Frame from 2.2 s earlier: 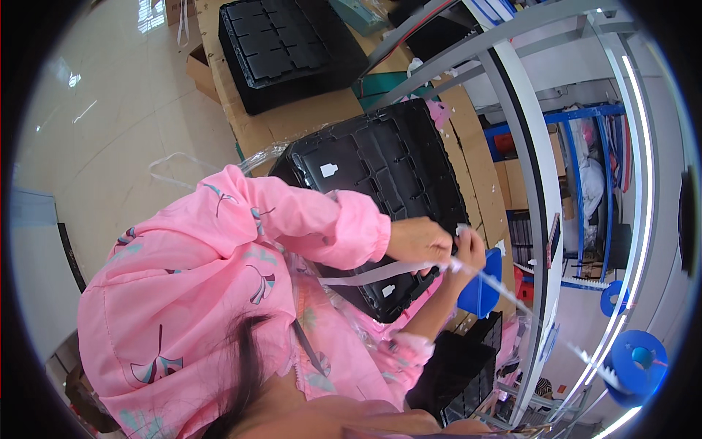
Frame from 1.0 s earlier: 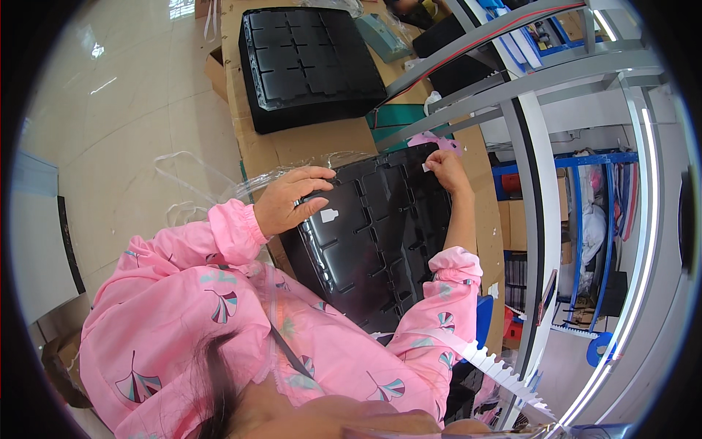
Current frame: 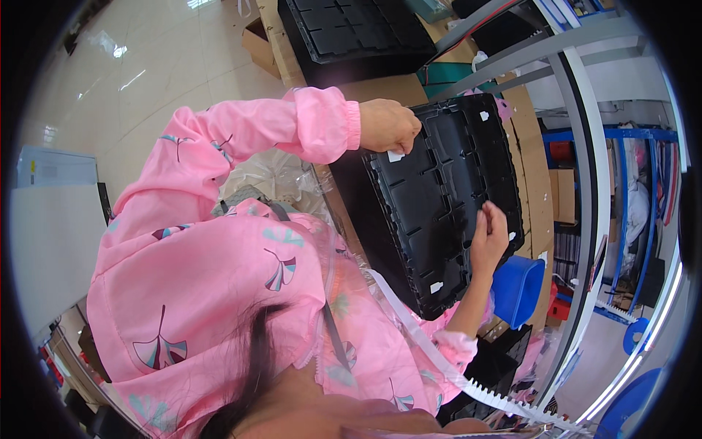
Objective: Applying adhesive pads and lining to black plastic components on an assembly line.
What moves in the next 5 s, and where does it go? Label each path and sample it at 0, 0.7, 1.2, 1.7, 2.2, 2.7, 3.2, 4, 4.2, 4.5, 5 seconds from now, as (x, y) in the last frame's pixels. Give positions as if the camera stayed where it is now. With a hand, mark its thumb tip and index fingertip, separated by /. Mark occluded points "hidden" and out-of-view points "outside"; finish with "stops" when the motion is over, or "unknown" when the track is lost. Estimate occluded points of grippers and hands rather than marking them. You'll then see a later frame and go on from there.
small white adhesive pad tab: (395, 156) (395, 156) (397, 158) (397, 158) (392, 161) (438, 232) (445, 255) (443, 263) (444, 264) stops
left hand: (398, 152)/(400, 151) (399, 149)/(404, 149) (394, 150)/(398, 148) (400, 155)/(398, 150) (384, 154)/(384, 150) (436, 222)/(431, 218) (447, 248)/(440, 245) (445, 255)/(440, 251) (447, 255)/(442, 251) (449, 256)/(444, 253) (444, 259)/(440, 257)
right hand: (483, 213)/(488, 203) (460, 262)/(464, 257) (460, 265)/(463, 260) (459, 264)/(463, 260) (459, 273)/(462, 269) (442, 286)/(444, 283) (441, 287)/(442, 286) (434, 288)/(438, 288) (435, 288)/(439, 287) (435, 287)/(438, 287) (431, 294)/(434, 293)

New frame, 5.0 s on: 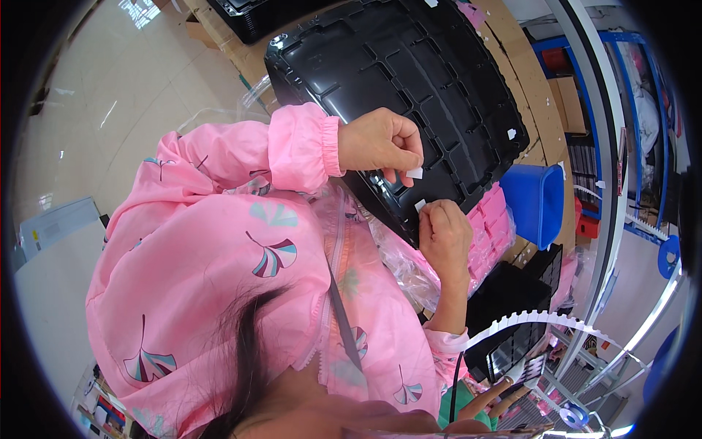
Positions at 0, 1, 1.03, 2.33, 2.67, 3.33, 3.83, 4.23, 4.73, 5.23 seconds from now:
left hand: (417, 164)/(413, 164) (417, 166)/(413, 167) (416, 166)/(412, 166) (415, 158)/(411, 157) (413, 159)/(410, 156) (465, 122)/(457, 154) (462, 125)/(456, 139) (462, 134)/(452, 149) (459, 141)/(449, 156) (457, 142)/(448, 157)
right hand: (423, 215)/(427, 213) (425, 212)/(429, 210) (425, 212)/(429, 210) (426, 207)/(424, 200) (421, 198)/(424, 197) (441, 146)/(442, 142) (515, 132)/(514, 130) (510, 133)/(511, 135) (511, 134)/(512, 136) (504, 140)/(505, 140)

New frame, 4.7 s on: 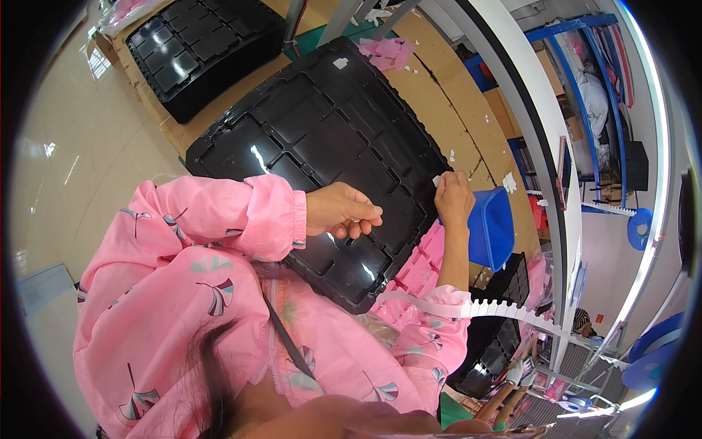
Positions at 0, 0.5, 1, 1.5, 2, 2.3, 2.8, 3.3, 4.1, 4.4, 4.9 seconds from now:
pink slotted foam liner: hidden hidden hidden hidden hidden hidden hidden hidden (418, 276) (418, 276) (408, 267)
small white adhesive pad tab: (341, 63) (341, 63) (341, 63) (341, 63) (339, 65) (336, 61) (335, 62) (311, 151) hidden hidden hidden
small white adhesive pad tab: hidden hidden (333, 194) (311, 170) (313, 171) (313, 167) (314, 171) (319, 161) hidden hidden hidden
small white adhesive pad tab: (437, 180) (433, 182) (330, 193) hidden hidden hidden hidden hidden hidden hidden hidden
left hand: (380, 209)/(374, 223) (378, 210)/(373, 224) (349, 169)/(351, 190) (312, 165)/(324, 171) (316, 171)/(328, 180) (316, 170)/(328, 176) (317, 173)/(328, 179) (338, 131)/(343, 155) (520, 211)/(511, 212) (518, 215)/(505, 211) (462, 228)/(458, 223)
right hand: (444, 177)/(446, 179) (437, 185)/(438, 185) (351, 186)/(350, 180) (358, 60)/(359, 57) (357, 63)/(360, 66) (356, 60)/(358, 63) (355, 67)/(357, 67) (343, 154)/(342, 151) (421, 278)/(424, 274) (428, 260)/(432, 258) (394, 249)/(400, 248)

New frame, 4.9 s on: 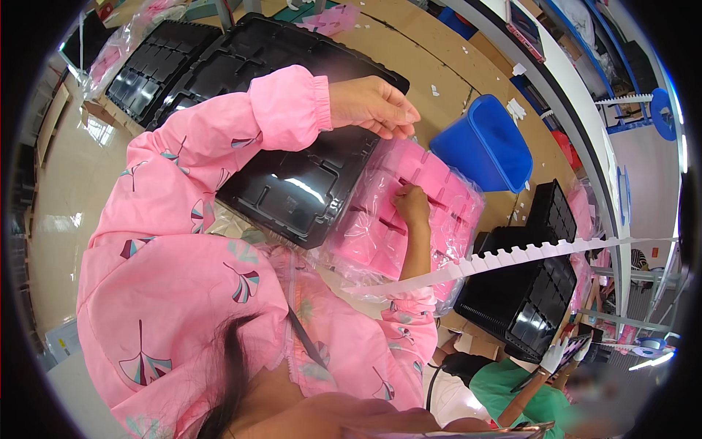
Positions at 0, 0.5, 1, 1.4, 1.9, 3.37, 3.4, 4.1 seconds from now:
pink slotted foam liner: (408, 211) (414, 215) (438, 155) (354, 98) (292, 83) (259, 113) stops
left hand: (412, 116)/(417, 121) (400, 147)/(404, 148) (413, 179)/(424, 123) (348, 84)/(392, 55) (248, 67)/(254, 64) (202, 101)/(213, 68) (203, 101)/(213, 69) (266, 75)/(273, 50)
right hand: (389, 196)/(397, 195) (408, 196)/(409, 198) (475, 169)/(470, 169) (417, 71)/(413, 70) (389, 124)/(414, 116) (339, 178)/(360, 161) (340, 177)/(360, 160) (355, 99)/(379, 91)

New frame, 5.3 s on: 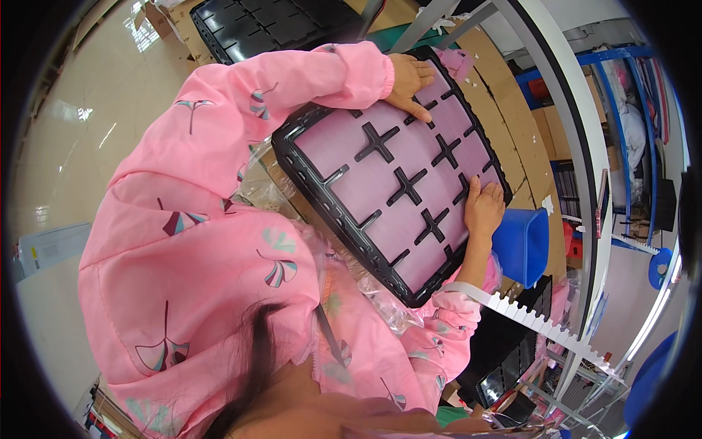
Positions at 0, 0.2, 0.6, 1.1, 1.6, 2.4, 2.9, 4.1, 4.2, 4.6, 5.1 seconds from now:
black plastic tray: (403, 176) (403, 176) (403, 176) (403, 176) (403, 176) (403, 176) (403, 176) (403, 176) (403, 176) (402, 172) outside
left hand: (421, 116)/(430, 75) (418, 128)/(418, 86) (420, 123)/(431, 80) (340, 169)/(368, 122) (285, 216)/(317, 153) (276, 203)/(317, 150) (285, 211)/(329, 157) (311, 231)/(346, 199) (327, 237)/(362, 212) (334, 230)/(365, 214) (267, 37)/(269, 24)
right hand: (472, 177)/(492, 183) (464, 173)/(485, 185) (464, 174)/(488, 172) (419, 255)/(442, 231) (389, 287)/(408, 267) (399, 295)/(409, 277) (398, 287)/(407, 270) (394, 296)/(408, 283) (395, 296)/(407, 285) (403, 300)/(418, 293) (461, 302)/(496, 292)

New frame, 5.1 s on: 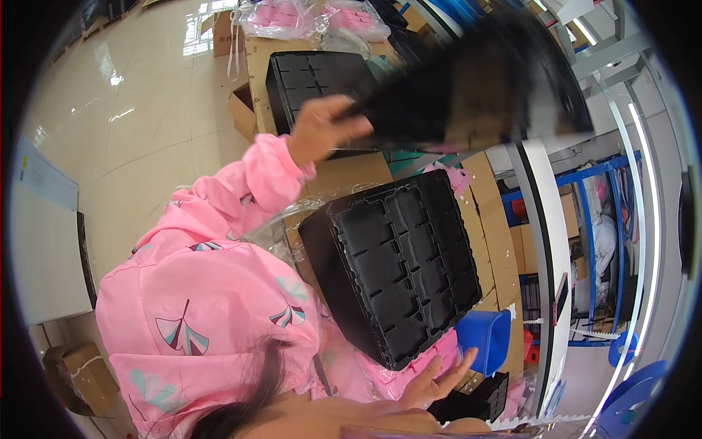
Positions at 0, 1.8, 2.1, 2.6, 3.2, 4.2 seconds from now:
black plastic tray: (477, 88) (332, 93) stops
white strip of adhesive pads: (537, 421) (537, 421) (537, 421) (499, 395) (487, 343) (472, 361)
left hand: (364, 129)/(367, 118) (325, 144)/(327, 125) (394, 153)/(406, 139) (465, 294)/(482, 293) (470, 336)/(469, 329) (460, 357)/(451, 354)
right hand: (444, 359)/(473, 353) (440, 367)/(439, 354) (447, 409)/(456, 392) (441, 382)/(438, 375) (419, 321)/(416, 320) (448, 354)/(457, 356)

